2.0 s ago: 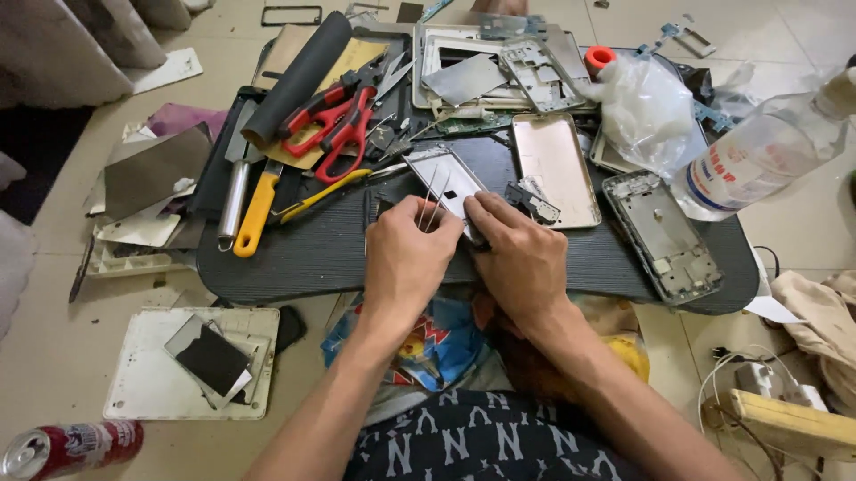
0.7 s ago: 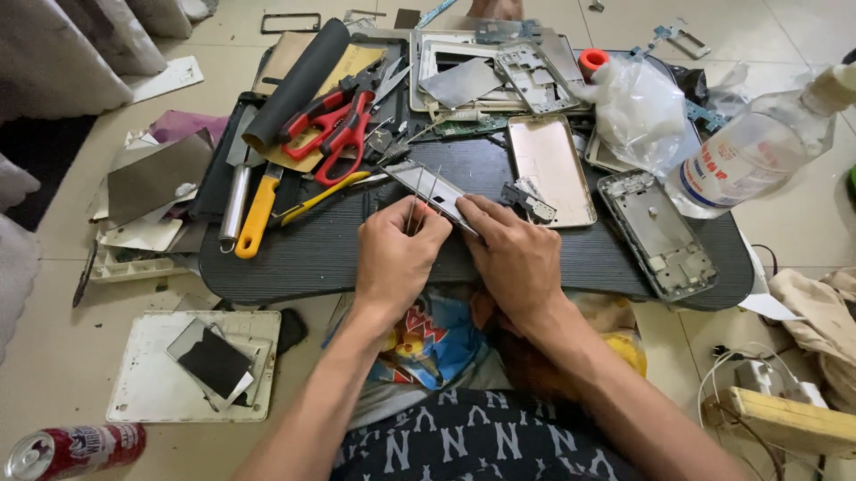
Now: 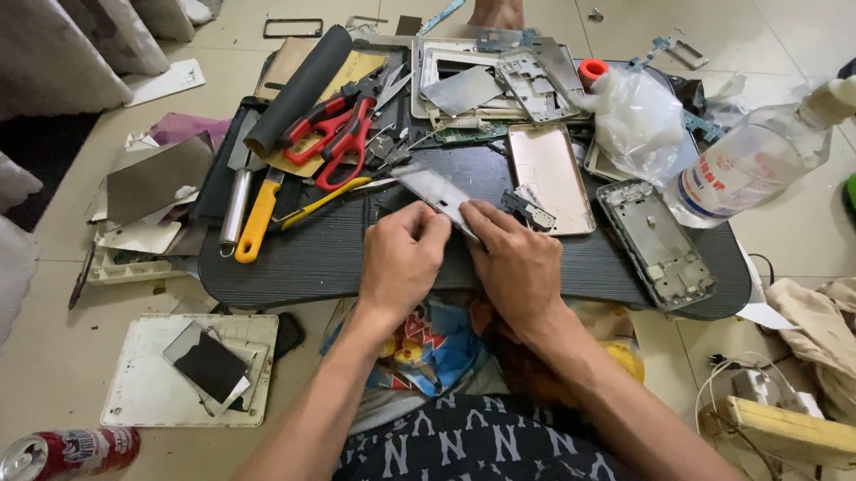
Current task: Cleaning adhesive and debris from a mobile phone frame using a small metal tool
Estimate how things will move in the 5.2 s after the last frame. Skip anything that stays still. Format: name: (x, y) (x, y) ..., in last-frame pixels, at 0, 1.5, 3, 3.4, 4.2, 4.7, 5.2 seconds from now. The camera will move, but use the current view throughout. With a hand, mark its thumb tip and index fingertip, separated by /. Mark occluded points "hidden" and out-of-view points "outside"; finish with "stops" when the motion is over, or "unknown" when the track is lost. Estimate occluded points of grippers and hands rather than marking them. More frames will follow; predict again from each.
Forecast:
silver phone frame: (439, 198) (473, 191) stops
curved metal tweezers: (420, 220) (419, 209) (450, 206) stops
left hand: (444, 221)/(439, 248) (453, 218)/(446, 232) (449, 210)/(450, 217) (446, 212)/(452, 222) (452, 214)/(453, 228) (454, 212)/(450, 218) (451, 212)/(450, 229)
right hand: (472, 235)/(460, 205) (483, 217)/(490, 214) (487, 215)/(482, 199) stops

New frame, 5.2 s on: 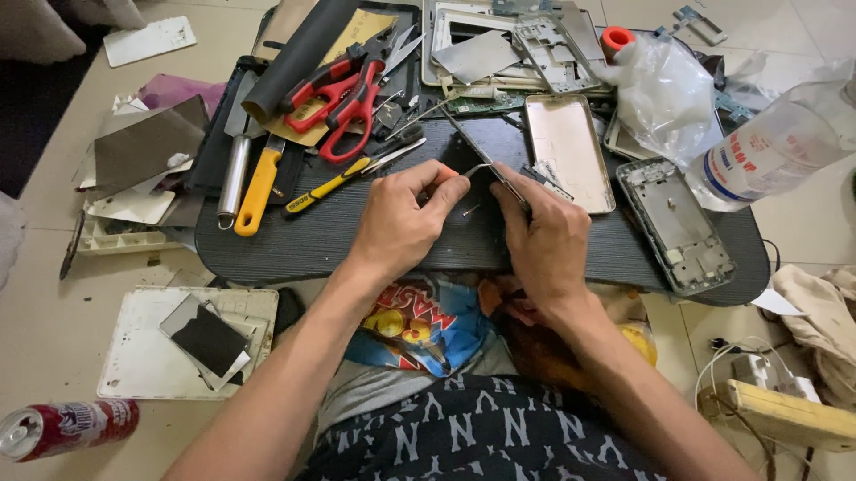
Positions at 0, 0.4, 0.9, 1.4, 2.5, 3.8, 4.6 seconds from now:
silver phone frame: (484, 159) (485, 159) (485, 156) (487, 150) (488, 169) (485, 179) (485, 179)
curved metal tweezers: (464, 175) (467, 183) (468, 188) (467, 185) (464, 183) (436, 167) (189, 138)
left hand: (465, 181)/(462, 199) (470, 187)/(465, 209) (473, 192)/(469, 215) (471, 192)/(467, 215) (471, 189)/(461, 212) (450, 170)/(445, 175) (190, 149)/(197, 176)
right hand: (497, 186)/(490, 165) (498, 184)/(491, 165) (497, 184)/(490, 163) (499, 179)/(496, 158) (491, 189)/(524, 127) (546, 183)/(544, 175) (773, 192)/(818, 205)

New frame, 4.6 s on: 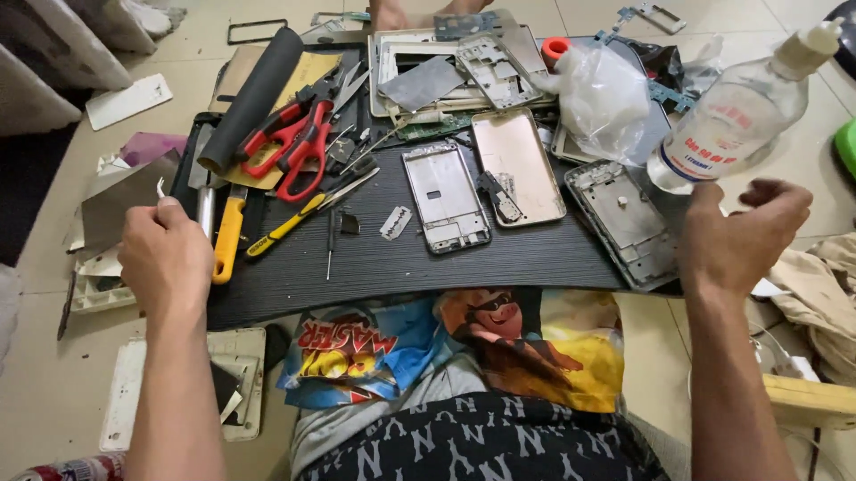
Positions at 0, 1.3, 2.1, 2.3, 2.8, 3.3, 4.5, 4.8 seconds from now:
curved metal tweezers: (160, 194) (153, 192) (146, 191) (146, 192) (148, 190) (147, 189) (106, 195) (133, 201)
left hand: (162, 204)/(172, 227) (153, 201)/(166, 219) (149, 200)/(163, 220) (151, 201)/(163, 221) (152, 200)/(167, 220) (150, 200)/(172, 220) (111, 210)/(131, 230) (140, 212)/(154, 232)
right hand: (717, 178)/(759, 186) (658, 200)/(685, 195) (652, 198)/(681, 188) (650, 200)/(678, 191) (652, 202)/(684, 188) (653, 187)/(685, 177) (671, 199)/(697, 186) (674, 193)/(693, 179)

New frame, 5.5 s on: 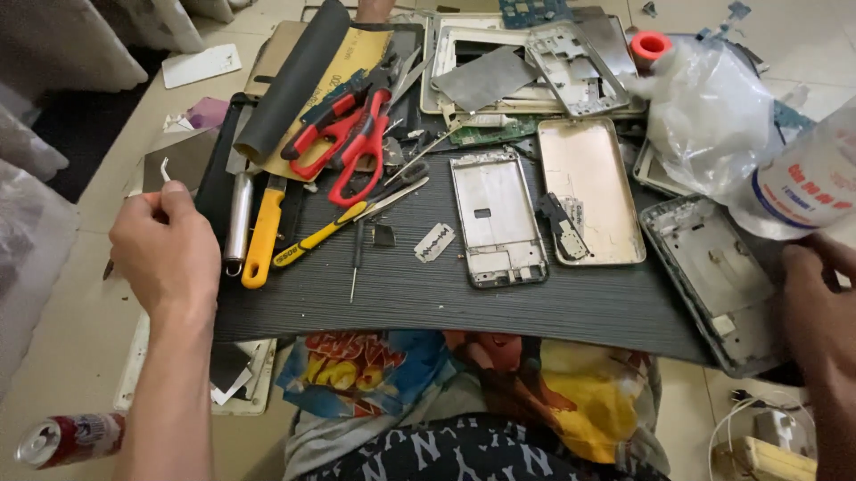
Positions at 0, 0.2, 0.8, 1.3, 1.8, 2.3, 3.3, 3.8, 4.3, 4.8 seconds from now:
curved metal tweezers: (166, 175) (169, 173) (164, 177) (170, 182) (165, 179) (165, 184) (392, 194) (637, 193) (672, 226) (685, 217)
black lap table: (492, 200) (494, 206) (494, 212) (498, 215) (505, 213) (502, 214) (662, 243) (554, 226) stops
left hand: (170, 190)/(188, 212) (172, 189)/(187, 211) (167, 191)/(182, 215) (174, 197)/(187, 217) (169, 194)/(184, 213) (168, 198)/(181, 217) (395, 202)/(394, 217) (652, 199)/(635, 192) (684, 229)/(663, 226) (696, 223)/(678, 226)
right hand: (804, 256)/(807, 233) (803, 266)/(813, 244) (816, 275)/(807, 254) (814, 277)/(823, 260) (815, 277)/(821, 267) (809, 271)/(820, 262) outside outside (659, 296)/(686, 275) (650, 311)/(675, 278)

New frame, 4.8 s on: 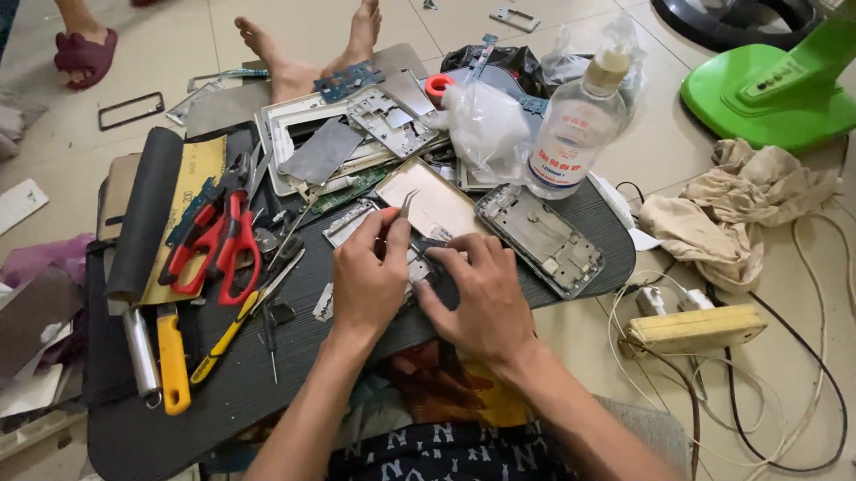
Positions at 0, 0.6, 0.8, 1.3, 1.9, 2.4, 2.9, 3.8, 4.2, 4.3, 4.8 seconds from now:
silver phone frame: (368, 240) (368, 240) (368, 240) (368, 240) (368, 240) (368, 240) (368, 240) (368, 240) (368, 240) (368, 240) (338, 281)
curved metal tweezers: (400, 215) (407, 215) (405, 213) (379, 209) (364, 214) (363, 215) (340, 218) (333, 207) stops
left hand: (401, 218)/(406, 220) (409, 219)/(413, 223) (406, 218)/(410, 221) (382, 217)/(387, 215) (370, 220)/(372, 209) (368, 221)/(370, 211) (347, 221)/(346, 221) (335, 216)/(352, 221) stops
right hand: (419, 284)/(427, 253) (401, 314)/(425, 268) (399, 316)/(418, 272) (391, 312)/(406, 278) (391, 310)/(399, 284) (391, 303)/(399, 273) (392, 290)/(399, 275) (382, 300)/(396, 275) (383, 298)/(396, 275) (382, 299)/(395, 273) (377, 302)/(397, 263)

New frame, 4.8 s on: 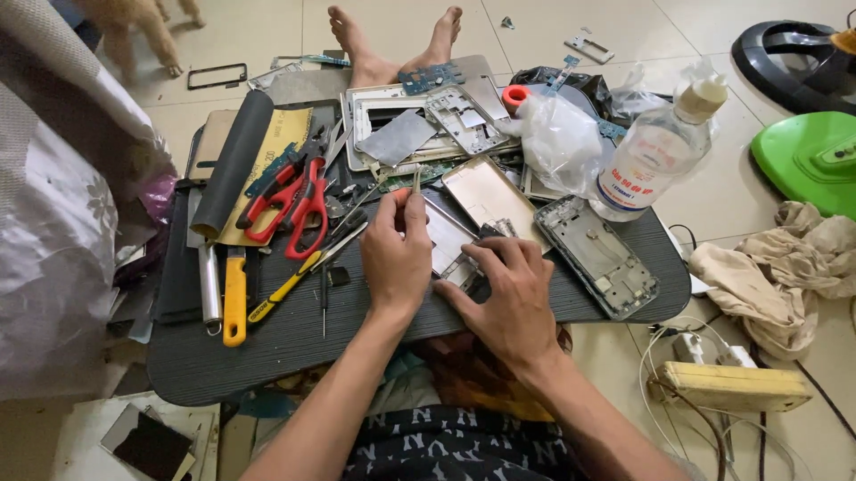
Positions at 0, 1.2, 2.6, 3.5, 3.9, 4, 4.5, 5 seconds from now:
silver phone frame: (445, 242) (441, 237) (450, 202) (465, 201) (463, 204) stops
curved metal tweezers: (415, 187) (392, 183) (398, 171) (410, 177) (413, 177) stops
left hand: (417, 198)/(426, 205) (398, 193)/(402, 190) (404, 172)/(401, 174) (414, 181)/(409, 191) (417, 180)/(416, 181) stops
right hand: (437, 284)/(461, 251) (448, 268)/(460, 262) (465, 223)/(454, 208) (468, 231)/(462, 210) (446, 242)/(463, 217) (446, 242)/(462, 218) (444, 247)/(461, 224) (443, 248)/(467, 217)

